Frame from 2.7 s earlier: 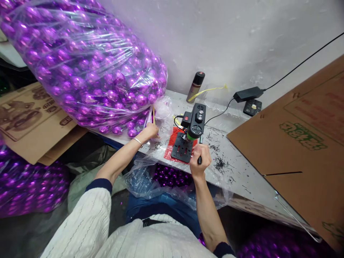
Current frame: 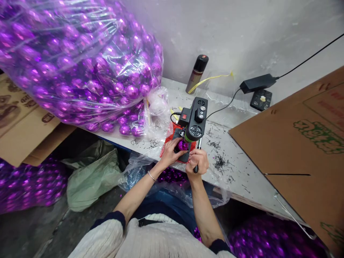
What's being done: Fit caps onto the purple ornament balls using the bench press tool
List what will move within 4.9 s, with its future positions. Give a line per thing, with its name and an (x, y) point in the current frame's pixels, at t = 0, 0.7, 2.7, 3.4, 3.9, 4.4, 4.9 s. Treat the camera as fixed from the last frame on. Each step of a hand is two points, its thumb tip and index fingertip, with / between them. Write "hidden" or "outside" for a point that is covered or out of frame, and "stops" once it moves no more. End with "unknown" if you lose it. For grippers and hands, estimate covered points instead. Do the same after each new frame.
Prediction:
purple ornament ball: hidden hidden hidden (174, 140) (180, 143) (183, 143) (183, 145)
black-handled bench press lever: (196, 168) (194, 166) (197, 166) (208, 160) (205, 162) (205, 164) (196, 167)
right hand: (194, 157)/(188, 159) (192, 159)/(187, 160) (195, 154)/(188, 158) (203, 144)/(197, 153) (201, 147)/(194, 153) (200, 149)/(194, 154) (194, 155)/(188, 158)

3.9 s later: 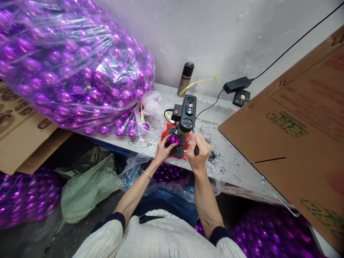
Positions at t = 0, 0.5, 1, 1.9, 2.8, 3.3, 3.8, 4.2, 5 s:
purple ornament ball: (146, 127) (146, 127) (146, 127) (146, 127) (146, 127) (143, 126) (160, 136) (163, 141) (173, 142)
black-handled bench press lever: (196, 150) (196, 152) (189, 157) (189, 158) (191, 156) (190, 156) (195, 152) stops
left hand: (176, 143)/(172, 135) (180, 146)/(176, 136) (179, 147)/(176, 136) (179, 147)/(176, 136) (166, 151)/(168, 143) (147, 130)/(148, 124) (156, 133)/(159, 128) (162, 135)/(167, 139) (177, 147)/(173, 136)
right hand: (192, 137)/(186, 144) (191, 139)/(186, 145) (187, 147)/(182, 150) (187, 149)/(182, 152) (189, 144)/(183, 150) (188, 145)/(182, 150) (192, 140)/(187, 147) stops

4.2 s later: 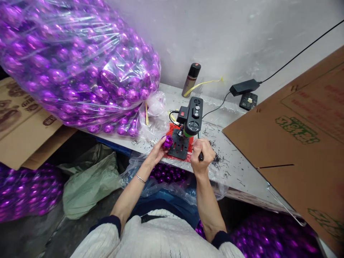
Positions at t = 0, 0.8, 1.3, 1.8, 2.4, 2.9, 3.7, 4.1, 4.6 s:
purple ornament ball: (167, 143) (177, 143) (179, 143) (181, 144) (181, 143) (181, 143) (179, 174) hidden hidden
black-handled bench press lever: (201, 156) (202, 155) (202, 156) (200, 158) (194, 162) (193, 161) (197, 158) (195, 159) (194, 160)
left hand: (166, 136)/(170, 140) (180, 149)/(176, 137) (181, 149)/(179, 137) (184, 150)/(179, 137) (183, 150)/(180, 138) (184, 149)/(180, 137) (182, 184)/(180, 164) (154, 118)/(156, 117) (152, 116)/(150, 116)
right hand: (197, 143)/(192, 150) (197, 142)/(192, 148) (198, 143)/(192, 147) (196, 145)/(190, 149) (192, 152)/(187, 155) (192, 153)/(186, 155) (195, 147)/(189, 151) (193, 148)/(187, 153) (192, 149)/(187, 154)

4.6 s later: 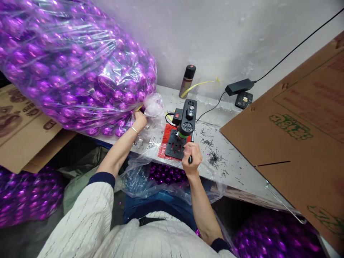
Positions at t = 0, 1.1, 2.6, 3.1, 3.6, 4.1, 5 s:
purple ornament ball: hidden (156, 129) (178, 143) (159, 155) (160, 157) (162, 145) (178, 143)
black-handled bench press lever: (190, 159) (196, 154) stops
left hand: (150, 117)/(148, 117) (151, 126)/(156, 128) (180, 148)/(176, 138) (152, 155)/(161, 149) (156, 165)/(161, 147) (158, 141)/(164, 144) (182, 148)/(176, 138)
right hand: (188, 148)/(183, 153) (192, 142)/(187, 148) stops

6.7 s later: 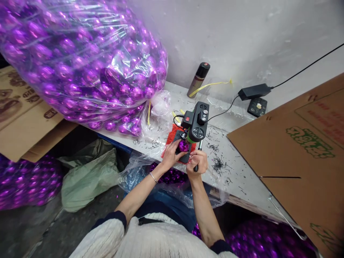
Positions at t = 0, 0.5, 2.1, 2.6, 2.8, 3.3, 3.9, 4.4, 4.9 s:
purple ornament ball: (183, 146) (182, 164) hidden hidden hidden hidden hidden hidden hidden
purple ornament ball: hidden hidden (155, 115) (162, 142) (166, 145) (176, 144) (183, 145) stops
black-handled bench press lever: (196, 167) (205, 163) (199, 166) (199, 166) (199, 165) (206, 162) (205, 163) (199, 166) (197, 168)
left hand: (186, 152)/(182, 140) (184, 175)/(182, 157) (159, 114)/(155, 110) (161, 139)/(162, 135) (169, 145)/(167, 141) (181, 147)/(177, 141) (187, 152)/(184, 140) stops
right hand: (194, 158)/(188, 159) (203, 151)/(196, 156) (197, 153)/(191, 157) (197, 153)/(191, 158) (197, 153)/(191, 157) (202, 149)/(195, 153) (201, 150)/(195, 154) (197, 155)/(191, 157) (195, 158)/(190, 159)

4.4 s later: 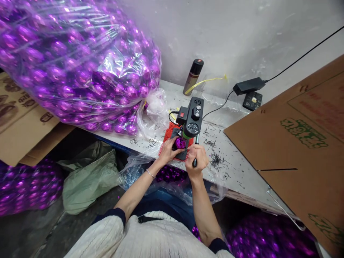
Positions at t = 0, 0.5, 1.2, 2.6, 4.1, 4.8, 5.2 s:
purple ornament ball: hidden hidden hidden hidden (163, 147) (166, 153) (167, 152)

